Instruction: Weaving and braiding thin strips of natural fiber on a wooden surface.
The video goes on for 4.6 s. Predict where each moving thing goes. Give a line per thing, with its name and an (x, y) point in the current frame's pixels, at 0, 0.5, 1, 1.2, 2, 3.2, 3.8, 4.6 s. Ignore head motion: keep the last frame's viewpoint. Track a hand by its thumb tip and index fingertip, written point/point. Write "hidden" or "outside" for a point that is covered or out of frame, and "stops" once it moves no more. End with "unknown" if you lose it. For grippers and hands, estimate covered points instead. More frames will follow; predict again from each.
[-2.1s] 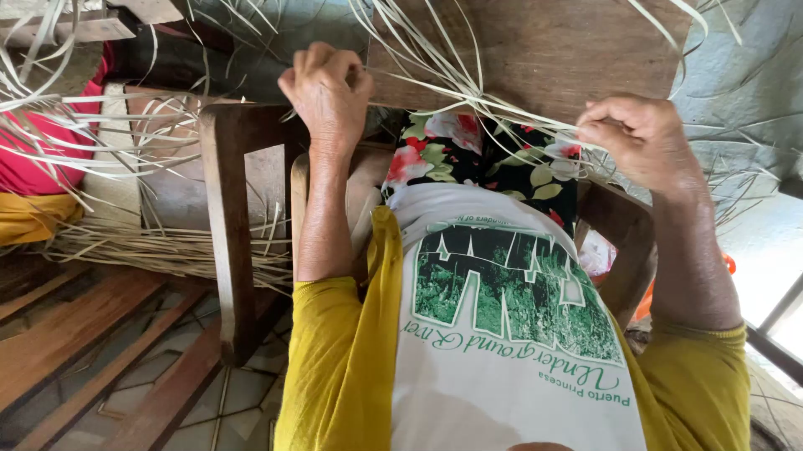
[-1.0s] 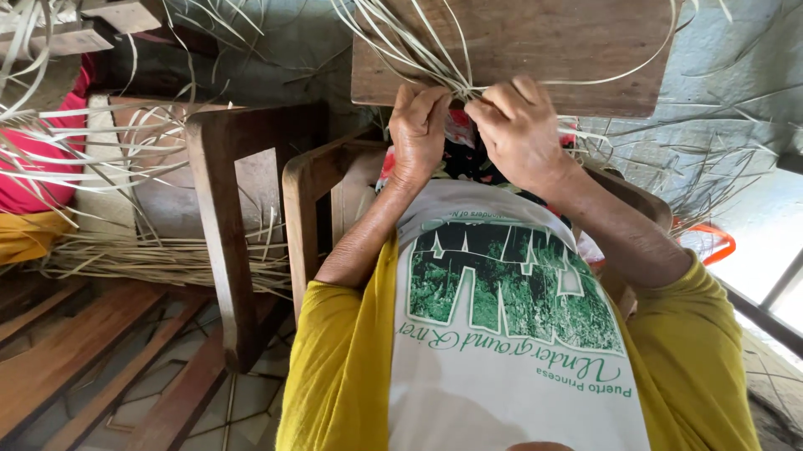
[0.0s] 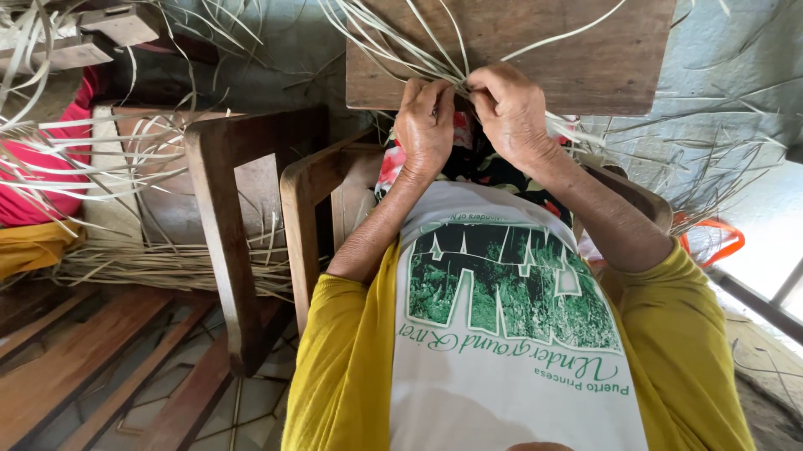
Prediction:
right hand: (479, 88)/(470, 85) (463, 102)/(470, 91) (464, 106)/(462, 111) (457, 95)/(451, 97) (463, 79)/(461, 78) (603, 40)/(574, 73) (475, 99)/(468, 95) (471, 96)/(466, 95)

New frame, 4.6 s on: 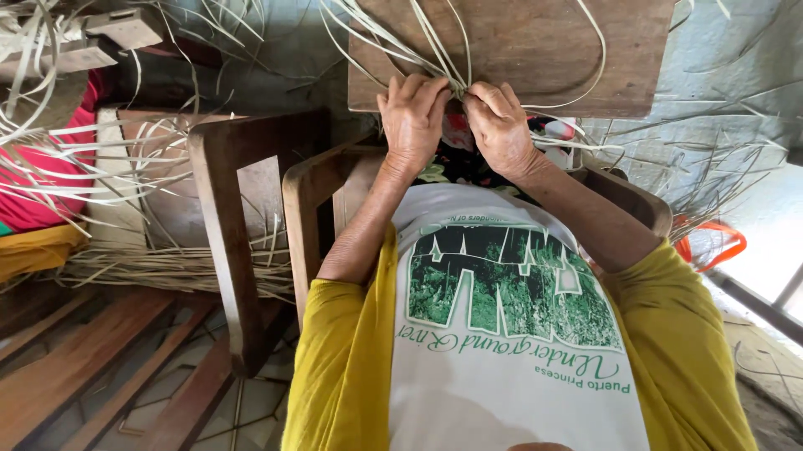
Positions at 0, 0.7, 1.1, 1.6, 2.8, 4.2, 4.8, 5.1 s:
left hand: (447, 90)/(446, 82) (452, 89)/(450, 91) (446, 101)/(445, 96) (445, 103)/(440, 97) (441, 103)/(435, 102) (453, 96)/(446, 96) stops
right hand: (469, 99)/(464, 98) (459, 90)/(450, 76) (460, 97)/(450, 79) (457, 98)/(456, 91) (459, 88)/(454, 89) (458, 89)/(454, 84) (455, 83)/(448, 75) (452, 82)/(454, 82)

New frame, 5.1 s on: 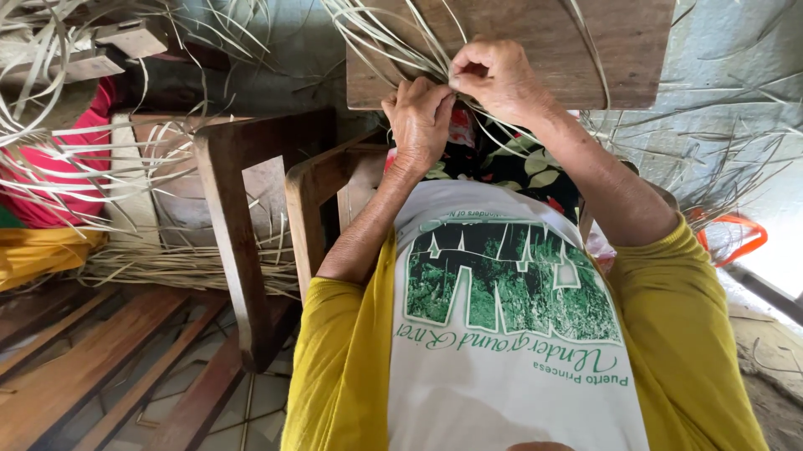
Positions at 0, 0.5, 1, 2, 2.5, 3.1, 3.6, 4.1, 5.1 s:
bundle of pale fiber strips braided at the middle: (453, 84) (460, 94) (465, 93) (494, 89) (475, 135) (495, 78) (501, 71) (492, 70) (499, 76)
left hand: (451, 96)/(452, 96) (442, 106)/(450, 101) (459, 94)/(452, 102) (454, 113)/(445, 126) outside/(448, 6) (427, 22)/(432, 25) (485, 69)/(468, 81) (487, 74)/(471, 79) (500, 83)/(479, 88)
right hand: (452, 81)/(453, 80) (469, 112)/(469, 113) (680, 48)/outside (492, 103)/(490, 128) (489, 148)/(499, 166) (498, 95)/(494, 116) (492, 86)/(493, 108) (663, 122)/(670, 135) unknown

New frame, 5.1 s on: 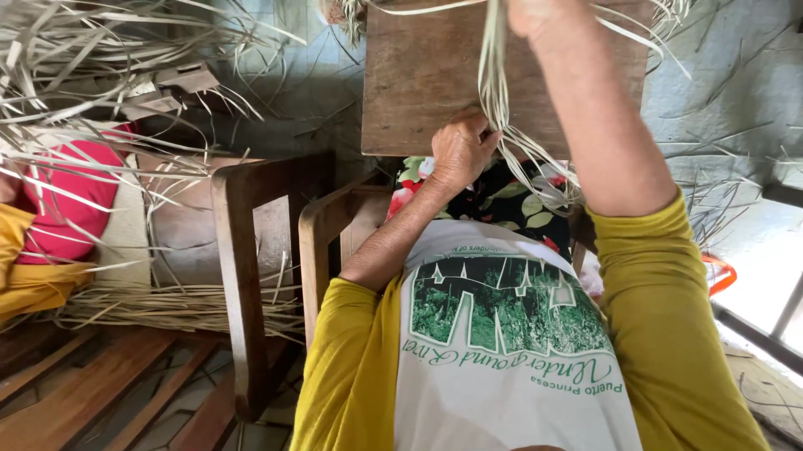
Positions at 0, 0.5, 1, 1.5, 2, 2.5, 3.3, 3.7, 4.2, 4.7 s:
left hand: (500, 134)/(482, 137) (500, 133)/(484, 136) (500, 135)/(482, 136) (496, 117)/(472, 134) (484, 131)/(477, 128) (484, 120)/(473, 125) (490, 113)/(476, 128) (485, 109)/(454, 127) (490, 123)/(478, 123) (491, 128)/(471, 139)

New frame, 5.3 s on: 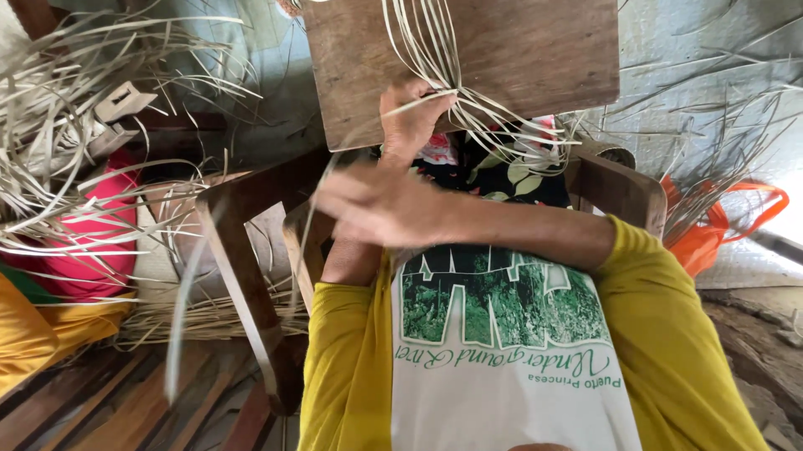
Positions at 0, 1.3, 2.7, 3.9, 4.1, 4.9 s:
left hand: (456, 93)/(441, 103) (418, 89)/(424, 87) (442, 98)/(429, 101) (446, 87)/(429, 104) (444, 84)/(427, 104) (435, 95)/(428, 100)
right hand: (351, 227)/(327, 199) (446, 106)/(456, 103) (453, 101)/(458, 90) (454, 108)/(473, 72) (454, 105)/(475, 69) (452, 106)/(448, 92)

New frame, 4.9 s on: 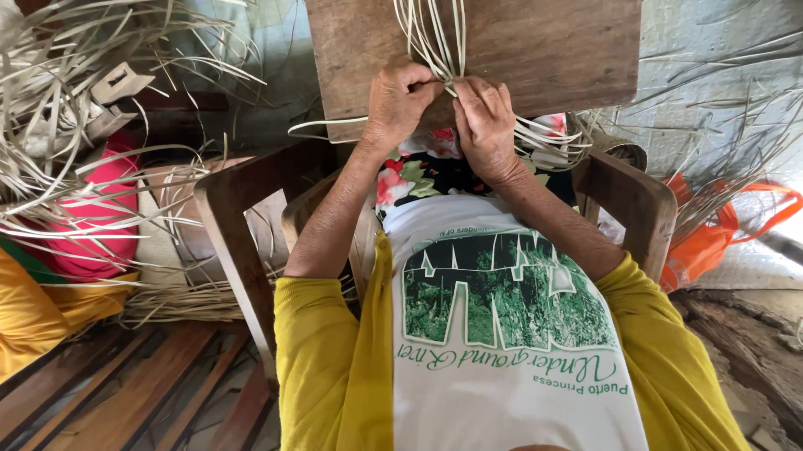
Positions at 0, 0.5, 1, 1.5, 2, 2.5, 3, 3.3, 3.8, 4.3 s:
right hand: (459, 98)/(455, 83) (461, 100)/(451, 85) (460, 98)/(453, 81) (460, 98)/(453, 84) (462, 99)/(453, 85) (461, 96)/(452, 82) (456, 94)/(453, 83) (426, 55)/(429, 55) (450, 115)/(452, 111) (477, 72)/(468, 75)

